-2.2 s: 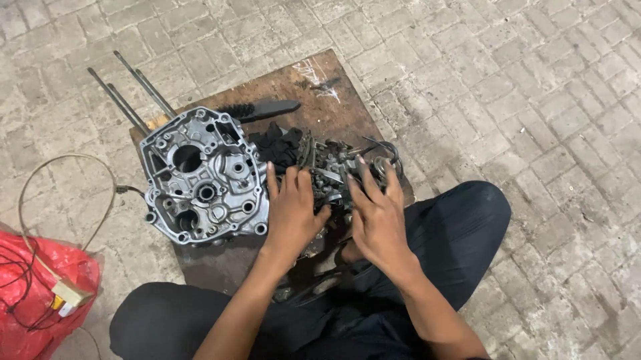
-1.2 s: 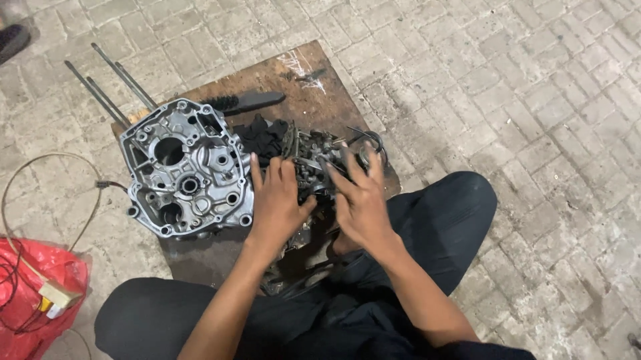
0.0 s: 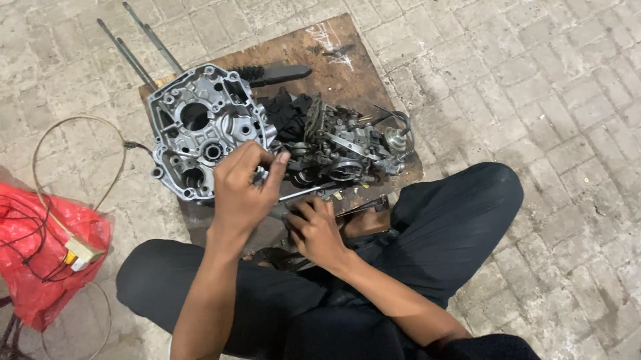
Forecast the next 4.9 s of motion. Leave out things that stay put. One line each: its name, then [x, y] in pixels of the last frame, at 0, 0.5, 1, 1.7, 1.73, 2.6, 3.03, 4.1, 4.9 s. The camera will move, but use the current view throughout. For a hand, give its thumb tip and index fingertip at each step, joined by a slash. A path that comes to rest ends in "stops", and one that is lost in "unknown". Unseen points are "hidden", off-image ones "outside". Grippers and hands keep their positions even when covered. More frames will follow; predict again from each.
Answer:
black-handled flat paintbrush: hidden hidden hidden [330, 205] [329, 205] [384, 70] [363, 77] [391, 88] [373, 79]
left hand: [286, 151]/[271, 172] [318, 193]/[308, 198] [312, 236]/[307, 223] [310, 215]/[316, 186] [309, 214]/[317, 184] [333, 173]/[320, 148] [342, 154]/[328, 108] [345, 153]/[332, 102] [347, 152]/[332, 99]
right hand: [289, 226]/[285, 217] [307, 221]/[318, 211] [320, 233]/[318, 214] [321, 219]/[329, 207] [320, 218]/[329, 207] [375, 67]/[381, 69] [355, 90]/[358, 85] [377, 101]/[377, 97] [374, 77]/[385, 85]

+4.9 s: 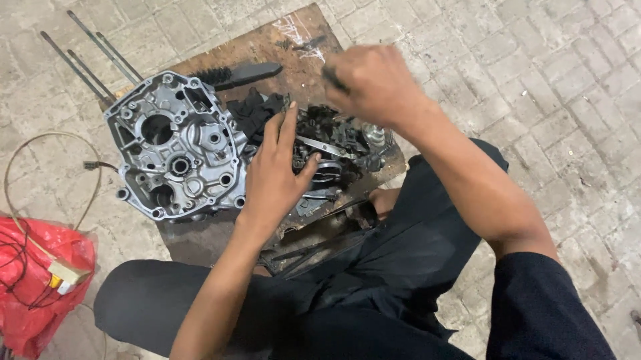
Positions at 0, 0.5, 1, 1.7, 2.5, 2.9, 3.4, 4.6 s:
black-handled flat paintbrush: [334, 78] [341, 63] [326, 87] [325, 88] [329, 46] [375, 39] [333, 77] [324, 87]
thin silver-handled brush: [314, 197] [314, 197] [314, 197] [314, 197] [314, 197] [314, 197] [314, 197] [286, 203]
left hand: [314, 158]/[291, 104] [314, 160]/[294, 108] [313, 160]/[292, 109] [313, 161]/[292, 109] [314, 162]/[292, 109] [315, 161]/[292, 109] [315, 163]/[292, 111] [310, 213]/[313, 206]
right hand: [335, 75]/[347, 84] [327, 67]/[335, 65] [328, 108]/[315, 101] [325, 99]/[309, 99] [337, 59]/[320, 54] [387, 4]/[375, 12] [313, 90]/[316, 90] [342, 87]/[336, 78]

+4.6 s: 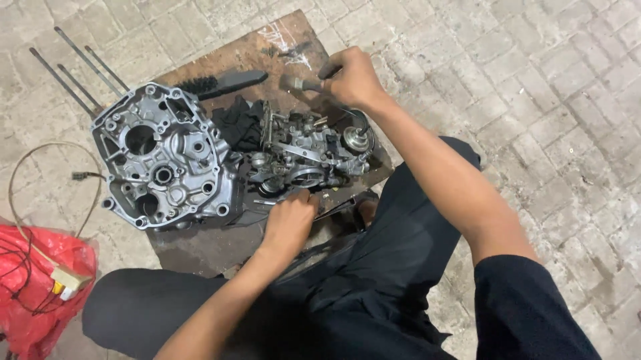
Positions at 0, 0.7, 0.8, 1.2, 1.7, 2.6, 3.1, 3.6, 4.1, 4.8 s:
thin silver-handled brush: [275, 203] [274, 180] [269, 162] [297, 142] [323, 94] [307, 118] [308, 113] [304, 111] [316, 120] [320, 110]
left hand: [302, 213]/[305, 205] [242, 198]/[224, 194] [236, 180]/[220, 173] [251, 156]/[249, 147] [297, 153]/[287, 118] [287, 144]/[283, 119] [284, 140]/[284, 116] [290, 145]/[294, 121] [289, 161]/[292, 127] [280, 149]/[287, 122]
right hand: [330, 85]/[324, 76] [319, 165]/[286, 133] [318, 189]/[279, 137] [304, 161]/[303, 138] [311, 108]/[315, 98] [300, 125]/[300, 125] [303, 119]/[308, 118] [302, 131]/[314, 124] [311, 133]/[305, 130] [298, 124]/[314, 122]

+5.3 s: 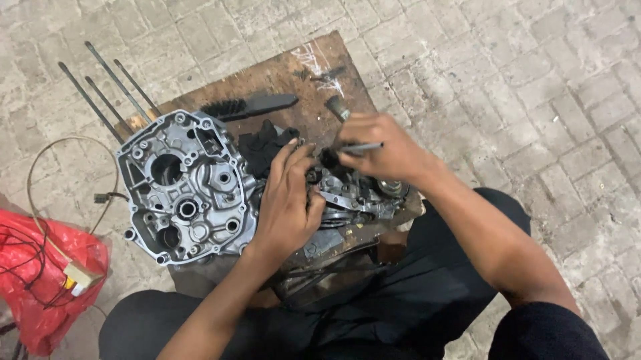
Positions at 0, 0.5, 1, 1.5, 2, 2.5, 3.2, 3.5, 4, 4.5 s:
thin silver-handled brush: [356, 148] [399, 112] [359, 141] [380, 128] [360, 132] [350, 133] [354, 148] [352, 148] [350, 144] [350, 141]
left hand: [313, 186]/[317, 160] [312, 184]/[318, 161] [313, 187]/[319, 164] [312, 186]/[319, 163] [312, 186]/[318, 163] [312, 185]/[319, 162] [310, 185]/[314, 156] [310, 186]/[311, 148] stops
right hand: [334, 150]/[337, 150] [357, 121]/[370, 122] [340, 159]/[334, 153] [358, 152]/[363, 153] [338, 155]/[337, 155] [338, 152]/[327, 141] [336, 164]/[337, 162] [336, 163]/[336, 163] [331, 165]/[329, 162] [333, 155]/[338, 153]

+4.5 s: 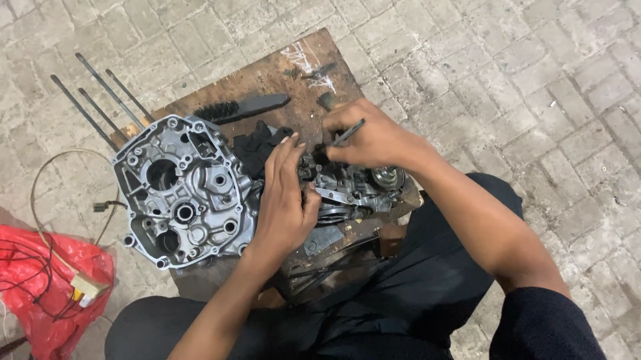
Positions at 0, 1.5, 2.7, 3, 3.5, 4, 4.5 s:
thin silver-handled brush: [344, 136] [362, 119] [354, 122] [310, 113] [240, 144] stops
small dark piece of sandpaper: hidden hidden hidden hidden hidden [326, 216] [365, 111]
left hand: [307, 183]/[306, 142] [306, 183]/[294, 138] [294, 253]/[288, 232] [300, 242]/[299, 238] [293, 244]/[295, 244] [298, 235]/[306, 233] [317, 199]/[300, 158]
right hand: [328, 152]/[333, 149] [341, 133]/[344, 129] [338, 119]/[332, 118] [302, 115]/[303, 117] [277, 102]/[278, 95] [332, 243]/[321, 224] [346, 118]/[355, 131]

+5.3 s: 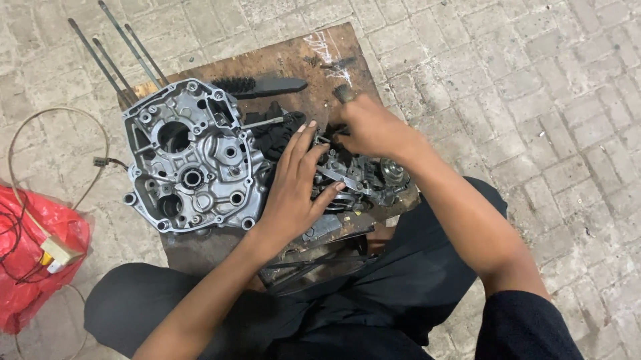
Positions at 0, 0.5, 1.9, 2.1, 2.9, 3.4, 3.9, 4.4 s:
small dark piece of sandpaper: [339, 131] [339, 127] [342, 127] [341, 122] [336, 147] stops
right hand: [341, 142]/[332, 126] [343, 139]/[334, 130] [341, 139]/[337, 128] [339, 136]/[338, 129] [334, 158]/[336, 151] [328, 157]/[335, 158] [332, 156]/[339, 156] [324, 155]/[337, 158]

